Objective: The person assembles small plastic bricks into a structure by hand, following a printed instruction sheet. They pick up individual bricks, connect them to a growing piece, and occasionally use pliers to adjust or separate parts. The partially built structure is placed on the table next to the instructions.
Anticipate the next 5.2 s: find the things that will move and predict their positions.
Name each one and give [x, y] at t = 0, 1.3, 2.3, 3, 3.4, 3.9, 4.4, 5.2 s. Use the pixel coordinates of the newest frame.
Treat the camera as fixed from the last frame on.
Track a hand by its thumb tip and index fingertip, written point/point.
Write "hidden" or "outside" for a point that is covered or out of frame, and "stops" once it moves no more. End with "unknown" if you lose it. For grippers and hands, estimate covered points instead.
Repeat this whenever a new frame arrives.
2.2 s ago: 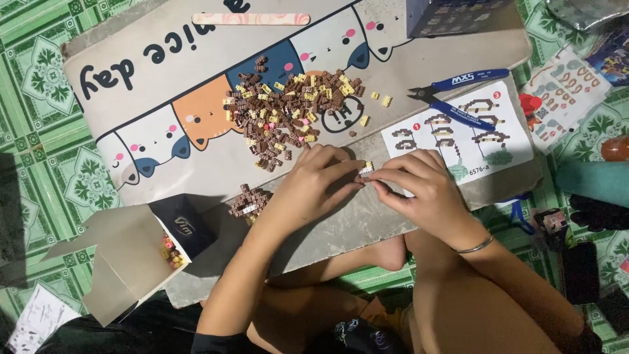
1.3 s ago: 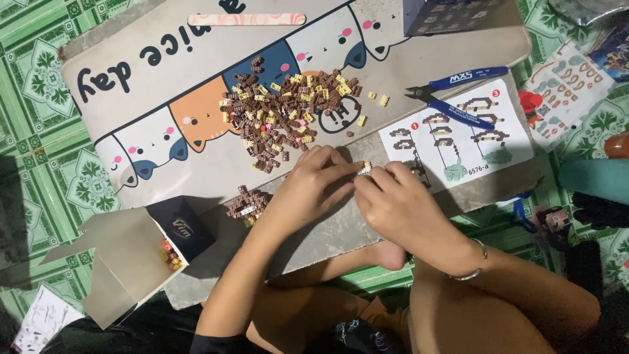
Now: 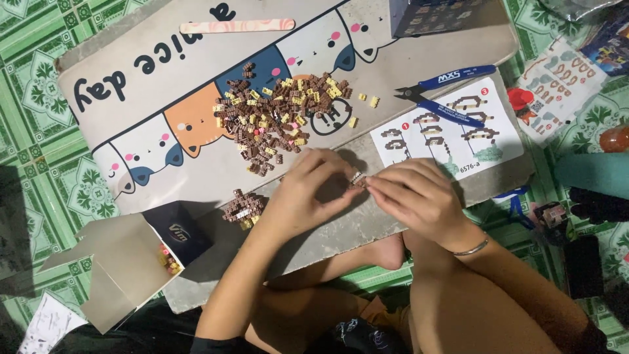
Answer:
left hand: [358, 193]/[352, 175] [353, 186]/[353, 170] [354, 186]/[352, 162] [341, 185]/[347, 166] [353, 195]/[349, 164] [287, 163]/[286, 141] [290, 162]/[298, 150] [345, 193]/[347, 184]
right hand: [375, 186]/[370, 183] [375, 179]/[373, 178] [367, 185]/[369, 178] [374, 185]/[365, 164] [366, 189]/[364, 168] [366, 191]/[363, 172] [366, 191]/[363, 172] [372, 190]/[370, 172]

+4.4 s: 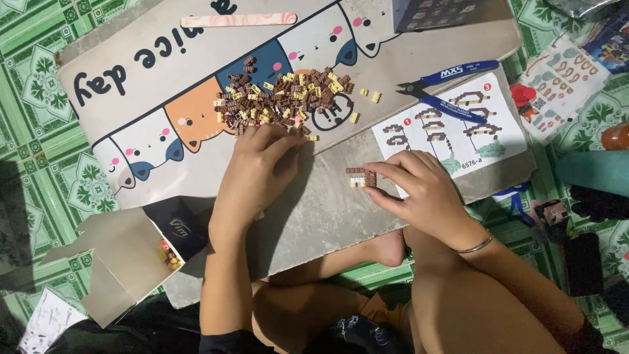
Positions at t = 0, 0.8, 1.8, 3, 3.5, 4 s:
left hand: [294, 157]/[302, 145] [349, 189]/[351, 180] [350, 189]/[350, 181] [343, 194]/[352, 185] [349, 190]/[358, 185] [349, 201]/[347, 182]

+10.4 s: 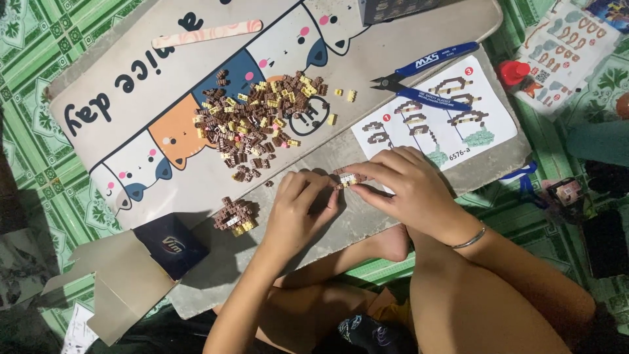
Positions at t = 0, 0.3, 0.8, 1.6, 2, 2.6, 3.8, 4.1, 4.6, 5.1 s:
left hand: [334, 191]/[332, 181] [334, 195]/[332, 183] [336, 201]/[336, 182] [334, 195]/[337, 187] [240, 185]/[240, 174] [243, 186]/[242, 172] [328, 192]/[327, 179] [329, 186]/[329, 177] stops
right hand: [356, 185]/[352, 172] [357, 187]/[354, 177] [359, 189]/[348, 187] [352, 189]/[347, 187] [357, 183]/[342, 162] [354, 182]/[343, 168] stops

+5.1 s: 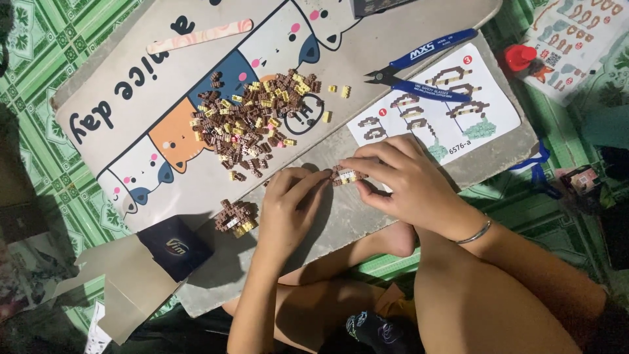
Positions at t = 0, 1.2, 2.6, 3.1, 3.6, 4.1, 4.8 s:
left hand: [325, 184]/[329, 174] [333, 187]/[332, 182] [324, 186]/[330, 181] [324, 185]/[328, 181] [235, 173]/[231, 161] [261, 174]/[254, 163] [269, 178]/[265, 171]
right hand: [357, 182]/[344, 165] [356, 181]/[343, 167] [358, 187]/[344, 185] [345, 183]/[346, 182] [333, 186]/[341, 186] [345, 185]/[334, 163] [346, 188]/[339, 171]

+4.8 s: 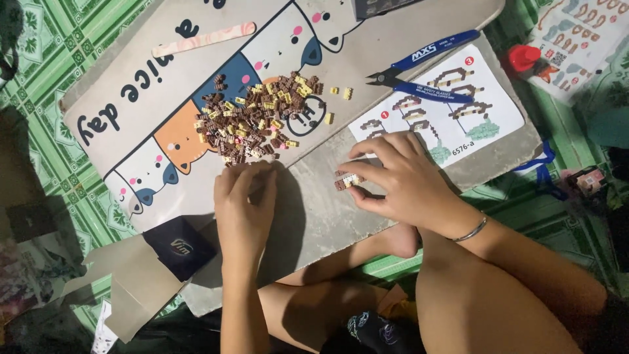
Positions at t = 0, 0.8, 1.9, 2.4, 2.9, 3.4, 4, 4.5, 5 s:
left hand: [274, 176]/[270, 169] [335, 186]/[334, 181] [330, 186]/[335, 180] [327, 183]/[331, 175] stops
right hand: [350, 186]/[343, 170] [353, 186]/[347, 170] [353, 180]/[348, 179] [351, 184]/[345, 174] [352, 185]/[347, 176] [352, 185]/[346, 176] [352, 186]/[347, 180] stops

